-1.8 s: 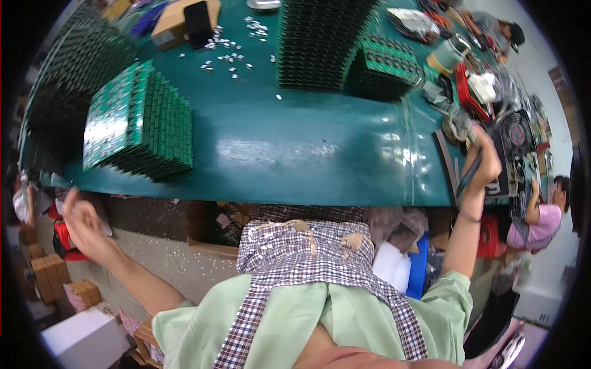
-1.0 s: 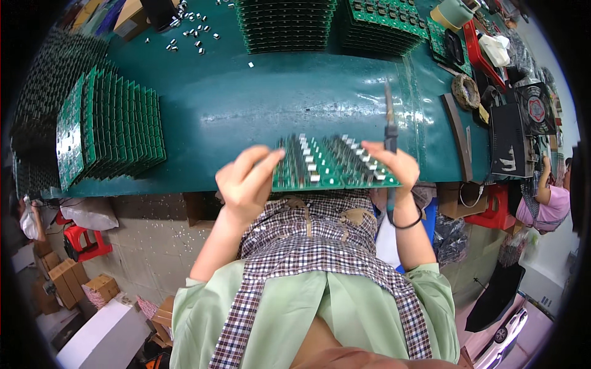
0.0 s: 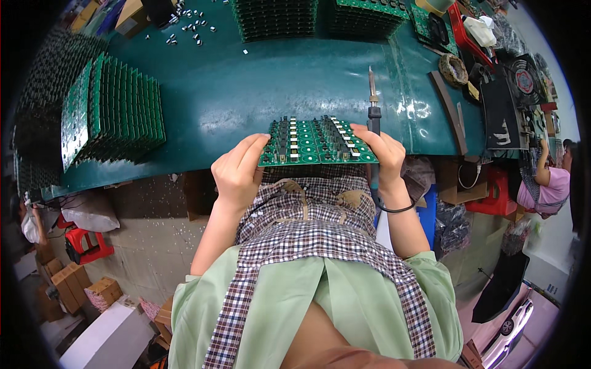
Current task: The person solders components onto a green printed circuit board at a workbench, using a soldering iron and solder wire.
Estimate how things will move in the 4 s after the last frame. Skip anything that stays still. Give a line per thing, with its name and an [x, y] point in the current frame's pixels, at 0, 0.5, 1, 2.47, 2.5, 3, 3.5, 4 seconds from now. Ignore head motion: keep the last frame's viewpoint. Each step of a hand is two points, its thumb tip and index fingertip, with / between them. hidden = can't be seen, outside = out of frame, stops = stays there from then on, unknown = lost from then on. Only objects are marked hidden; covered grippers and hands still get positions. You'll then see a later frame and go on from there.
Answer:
green printed circuit board: [317, 145] [326, 144] [323, 148] [309, 166] stops
soldering iron: [374, 123] [381, 121] [379, 128] [354, 112] [354, 112] [374, 122] [359, 138] [362, 148]
left hand: [256, 157]/[263, 136] [271, 150]/[274, 136] [267, 158]/[272, 142] [267, 184]/[274, 173] [267, 184]/[274, 173] [264, 185]/[272, 174] stops
right hand: [359, 144]/[359, 131] [364, 141]/[364, 129] [361, 145]/[362, 134] [339, 131]/[339, 118] [339, 131]/[339, 118] [352, 144]/[355, 132] [339, 159]/[342, 148] [342, 170]/[346, 161]

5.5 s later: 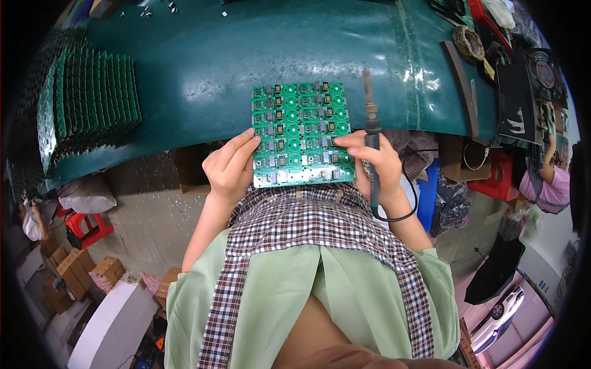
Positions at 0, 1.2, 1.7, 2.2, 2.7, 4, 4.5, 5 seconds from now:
green printed circuit board: [301, 134] [300, 131] [302, 129] [310, 119] [305, 133] [305, 94] [298, 81] [288, 97]
soldering iron: [372, 135] [385, 133] [400, 123] [414, 113] [413, 105] [397, 96] [382, 80] [392, 96]
thin solder wire: hidden hidden hidden hidden hidden hidden [217, 145] [201, 115]
left hand: [251, 147]/[256, 137] [249, 144]/[254, 133] [251, 136]/[254, 124] [255, 127]/[255, 114] [255, 147]/[258, 137] [254, 109]/[245, 102] [237, 76]/[237, 81] [273, 41]/[277, 25]
right hand: [355, 152]/[354, 148] [353, 158]/[361, 142] [363, 140]/[377, 125] [370, 126]/[394, 109] [378, 119]/[389, 107] [361, 101]/[379, 89] [352, 89]/[364, 75] [419, 126]/[401, 88]

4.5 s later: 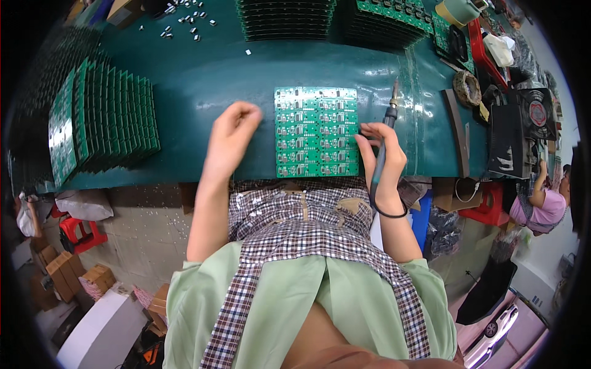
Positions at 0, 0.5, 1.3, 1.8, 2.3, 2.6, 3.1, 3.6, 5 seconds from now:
green printed circuit board: [317, 132] [310, 146] stops
soldering iron: [387, 129] [396, 147] [377, 154] [373, 166] [373, 170] [371, 177] [379, 178] [383, 187] [377, 198]
thin solder wire: [235, 180] [232, 159] [248, 168] [247, 174] [246, 179] [247, 182] [249, 195] [247, 200] [247, 204]
left hand: [257, 117]/[255, 120] [298, 92]/[303, 77] [318, 120]/[319, 113] [321, 125]/[318, 120] [322, 130]/[319, 124] [322, 133]/[320, 129] [318, 144]/[318, 136] [318, 153]/[319, 145] [318, 161]/[317, 153]
right hand: [360, 136]/[371, 124] [417, 177]/[403, 138] [374, 155]/[376, 143] [369, 164]/[372, 154] [368, 168]/[373, 157] [366, 176]/[372, 165] [374, 178]/[380, 166] [380, 186]/[386, 175] [374, 197]/[379, 188]

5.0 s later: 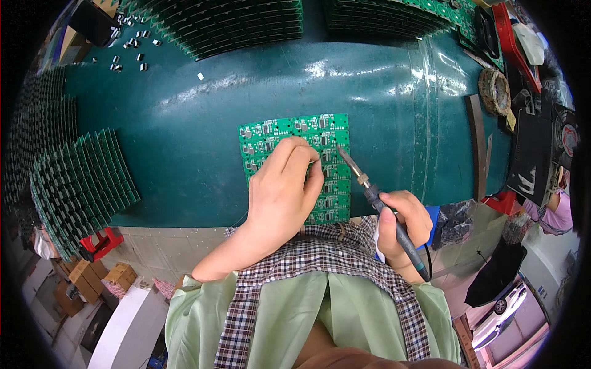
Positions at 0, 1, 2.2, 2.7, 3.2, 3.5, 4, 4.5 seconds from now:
thin solder wire: [239, 220] [239, 217] [239, 212] [242, 209] [244, 208] [246, 207] hidden hidden

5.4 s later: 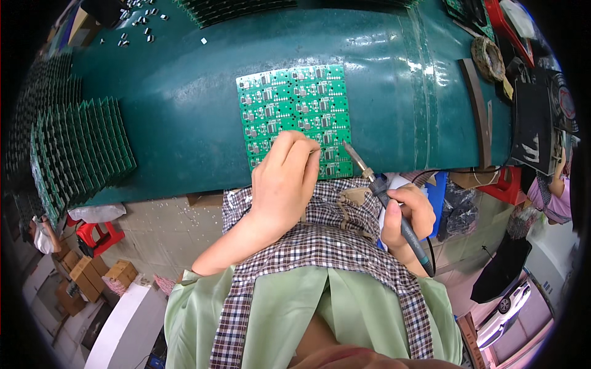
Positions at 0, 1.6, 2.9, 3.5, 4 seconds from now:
green printed circuit board: [296, 124] [296, 124] [296, 124] [304, 128] [320, 158]
soldering iron: [387, 201] [385, 215] [379, 218] [394, 222] [385, 177]
left hand: [313, 155]/[315, 147] [320, 170]/[319, 164] [323, 172]/[325, 164] [265, 172]/[262, 168] [230, 113]/[226, 101]
right hand: [383, 201]/[391, 191] [387, 219]/[390, 210] [380, 218]/[383, 212] [395, 226]/[400, 216] [378, 190]/[393, 172]

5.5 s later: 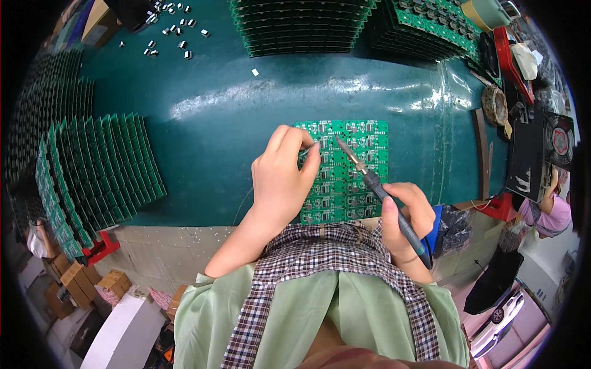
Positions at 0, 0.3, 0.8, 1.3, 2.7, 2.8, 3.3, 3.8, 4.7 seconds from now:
soldering iron: [380, 192] [377, 198] [372, 195] [378, 202] [369, 209] [368, 206] [370, 215] [366, 211] [364, 206]
thin solder wire: [242, 203] [248, 208] [249, 207] [245, 211] [244, 218] [244, 218] [244, 218] [245, 217] [245, 210]
left hand: [313, 148]/[309, 144] [312, 154]/[310, 150] [312, 152]/[311, 147] [311, 162]/[310, 156] [307, 170]/[306, 164] [307, 170]/[306, 165] [307, 172]/[307, 165] [310, 170]/[311, 162] [307, 163]/[308, 157]
right hand: [380, 196]/[386, 185] [378, 201]/[382, 189] [371, 199]/[375, 187] [376, 208]/[382, 195] [367, 214]/[373, 202] [366, 212]/[371, 200] [370, 217]/[374, 206] [365, 217]/[371, 205] [363, 213]/[369, 200]

